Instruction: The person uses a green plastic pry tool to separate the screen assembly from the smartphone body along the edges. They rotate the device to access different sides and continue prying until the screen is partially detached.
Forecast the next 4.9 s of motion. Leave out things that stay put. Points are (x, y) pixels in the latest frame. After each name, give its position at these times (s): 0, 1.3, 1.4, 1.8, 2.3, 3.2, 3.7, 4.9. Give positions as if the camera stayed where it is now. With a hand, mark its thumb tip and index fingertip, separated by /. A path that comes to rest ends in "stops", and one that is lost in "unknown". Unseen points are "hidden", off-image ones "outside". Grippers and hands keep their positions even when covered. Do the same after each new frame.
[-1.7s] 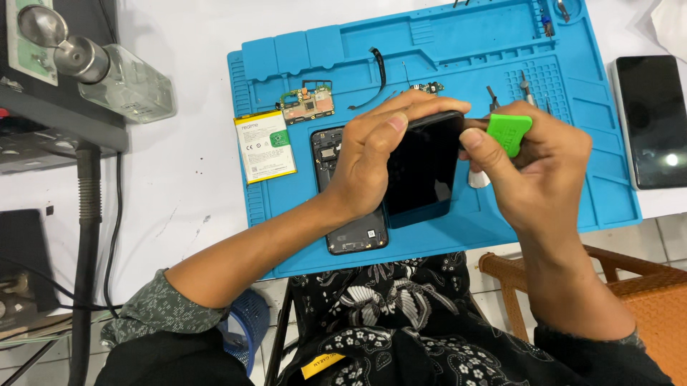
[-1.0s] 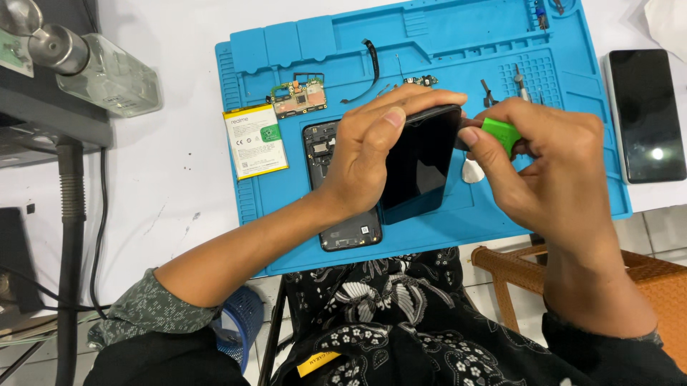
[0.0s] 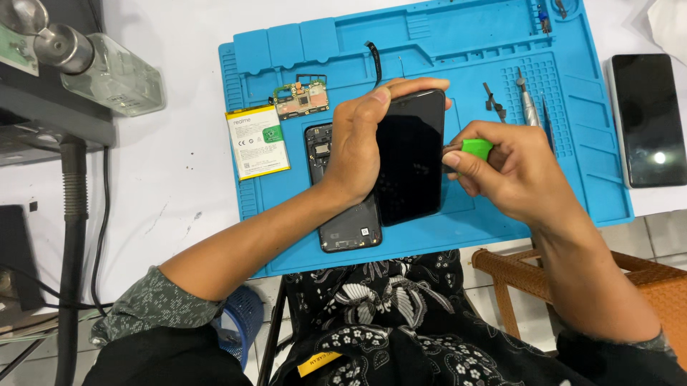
green pry tool: (472, 149) (469, 174) (469, 177) (468, 188) (462, 173) (461, 178) (461, 159) (464, 152)
right hand: (444, 156)/(449, 167) (443, 172)/(454, 188) (442, 176)/(453, 192) (442, 189)/(455, 207) (437, 190)/(444, 205) (442, 173)/(449, 186) (438, 169)/(443, 179) (438, 158)/(446, 179)

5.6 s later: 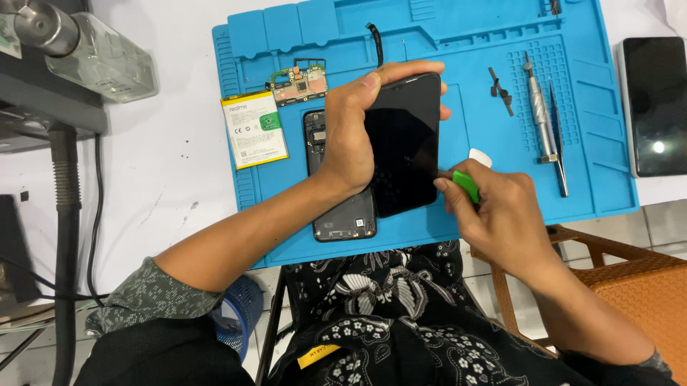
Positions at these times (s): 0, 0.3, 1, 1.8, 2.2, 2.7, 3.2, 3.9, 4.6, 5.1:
black phone screen assembly: (404, 146) (403, 144) (409, 132) (418, 132) (421, 134) (426, 136) (422, 141) (421, 142) (429, 147) (435, 157)
green pry tool: (463, 183) (463, 166) (469, 167) (471, 160) (481, 156) (482, 157) (478, 160) (480, 159) (499, 153) (490, 171)
left hand: (377, 76)/(438, 71) (373, 75)/(437, 70) (374, 38)/(439, 42) (407, 55)/(446, 70) (407, 55)/(445, 81) (412, 57)/(451, 85) (401, 73)/(438, 95) (403, 71)/(437, 97) (400, 79)/(440, 94) (435, 158)/(429, 123)
right hand: (440, 184)/(444, 192) (435, 181)/(441, 200) (456, 176)/(458, 191) (452, 156)/(454, 174) (455, 158)/(461, 177) (454, 160)/(457, 174) (457, 151)/(458, 157) (461, 150)/(463, 171) (470, 149)/(478, 151) (467, 162)/(474, 166)

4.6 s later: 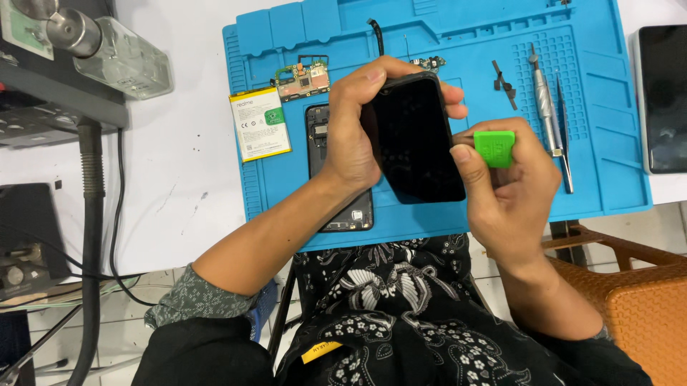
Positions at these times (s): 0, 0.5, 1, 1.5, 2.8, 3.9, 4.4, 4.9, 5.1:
black phone screen assembly: (414, 139) (417, 149) (403, 158) (401, 161) (452, 157) (461, 173) (438, 161) (449, 160) (440, 160)
green pry tool: (491, 147) (480, 164) (457, 168) (446, 175) (581, 187) (620, 205) (506, 154) (497, 164) (497, 164)
black smartphone with silver edge: (664, 100) (664, 100) (664, 100) (664, 100) (664, 100) (664, 100) (664, 100) outside (681, 91)
left hand: (384, 74)/(425, 88) (417, 150)/(412, 116) (401, 170)/(384, 133) (398, 174)/(376, 138) (428, 140)/(406, 119) (422, 151)/(406, 130) (409, 149)/(389, 128) (421, 153)/(408, 127) (412, 153)/(397, 130)
right hand: (461, 143)/(470, 145) (456, 155)/(464, 159) (422, 160)/(434, 174) (421, 165)/(428, 179) (548, 174)/(552, 175) (586, 194)/(582, 193) (496, 158)/(497, 132) (665, 125)/outside outside

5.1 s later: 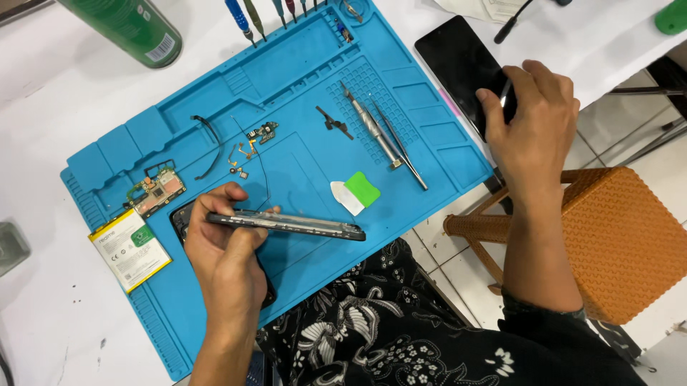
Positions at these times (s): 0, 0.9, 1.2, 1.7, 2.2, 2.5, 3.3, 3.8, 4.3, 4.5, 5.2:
black phone screen assembly: (288, 223) (286, 225) (285, 225) (284, 224) (277, 226) (287, 221) (274, 228) stops
translucent blue plastic card: hidden hidden hidden hidden (430, 241) (408, 251) (276, 247) (272, 248) stops
blue silicone repair mat: (279, 177) (288, 178) (291, 175) (296, 177) (271, 189) stops
right hand: (485, 91)/(504, 71) (492, 156)/(467, 137) (431, 144)/(434, 123) (465, 197)/(460, 201) (435, 243)/(433, 233) (393, 242)/(400, 248) (281, 251)/(283, 253) (277, 253)/(280, 254) (276, 258)/(277, 255) stops

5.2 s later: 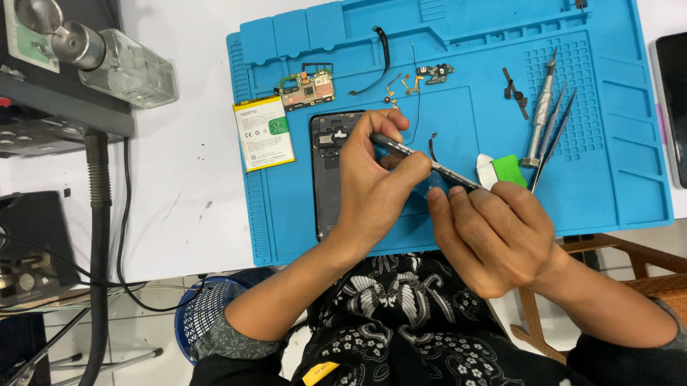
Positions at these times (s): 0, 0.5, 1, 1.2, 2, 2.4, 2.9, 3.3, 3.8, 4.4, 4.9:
black phone screen assembly: (439, 168) (438, 169) (436, 170) (436, 170) (436, 172) (459, 171) (471, 122) (533, 126) (422, 126) (415, 128) (400, 127)
green pry tool: (502, 172) (502, 172) (502, 172) (502, 172) (502, 172) (502, 172) (502, 172) (504, 172) (506, 173) (545, 191) (504, 194)
translucent blue plastic card: (435, 183) (434, 182) (432, 183) (431, 183) (430, 185) (617, 137) hidden hidden hidden hidden (613, 175)
left hand: (419, 161)/(395, 145) (418, 163)/(394, 146) (419, 163)/(393, 147) (418, 163)/(394, 147) (418, 164)/(394, 148) (428, 163)/(404, 135) (377, 130)/(380, 117) (439, 180)/(421, 133) (413, 144)/(421, 105) (426, 147)/(410, 87) (421, 141)/(398, 104)
right hand: (437, 197)/(434, 198) (439, 203)/(436, 194) (436, 201)/(436, 198) (436, 200)/(436, 199) (435, 202)/(436, 200) (602, 130)/(636, 110) (598, 145)/(646, 129) (559, 142)/(553, 147) (507, 195)/(502, 150) (515, 192)/(548, 191) (478, 185)/(478, 185)

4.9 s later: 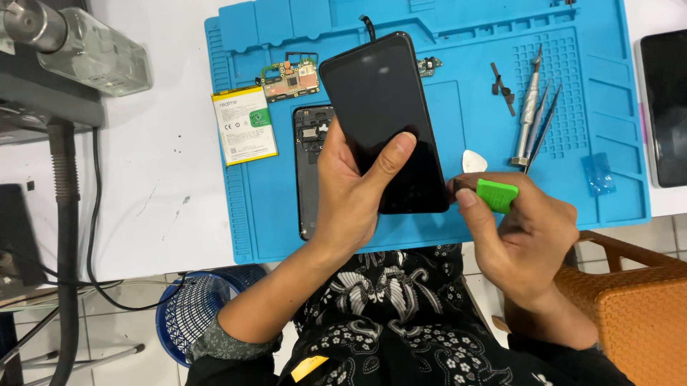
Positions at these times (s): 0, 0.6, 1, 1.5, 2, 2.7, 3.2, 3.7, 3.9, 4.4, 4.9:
black phone screen assembly: (386, 123) (381, 127) (386, 138) (383, 142) (384, 147) (385, 150) (381, 145) stops
green pry tool: (491, 194) (466, 179) (466, 186) (467, 185) (458, 187) (450, 188) (446, 177) (447, 176) (448, 177) (449, 164) (447, 159)
left hand: (407, 139)/(384, 99) (403, 139)/(383, 108) (405, 140)/(390, 122) (396, 135)/(377, 108) (390, 124)/(356, 94) (355, 80)/(355, 126) (349, 77)/(342, 124) stops
right hand: (465, 184)/(465, 184) (449, 172)/(454, 187) (449, 179)/(457, 188) (449, 176)/(454, 187) (441, 179)/(446, 188) (437, 175)/(443, 191) (427, 166)/(432, 176) (430, 175)/(461, 212) (431, 170)/(457, 214) (427, 154)/(445, 193) (429, 158)/(446, 163)

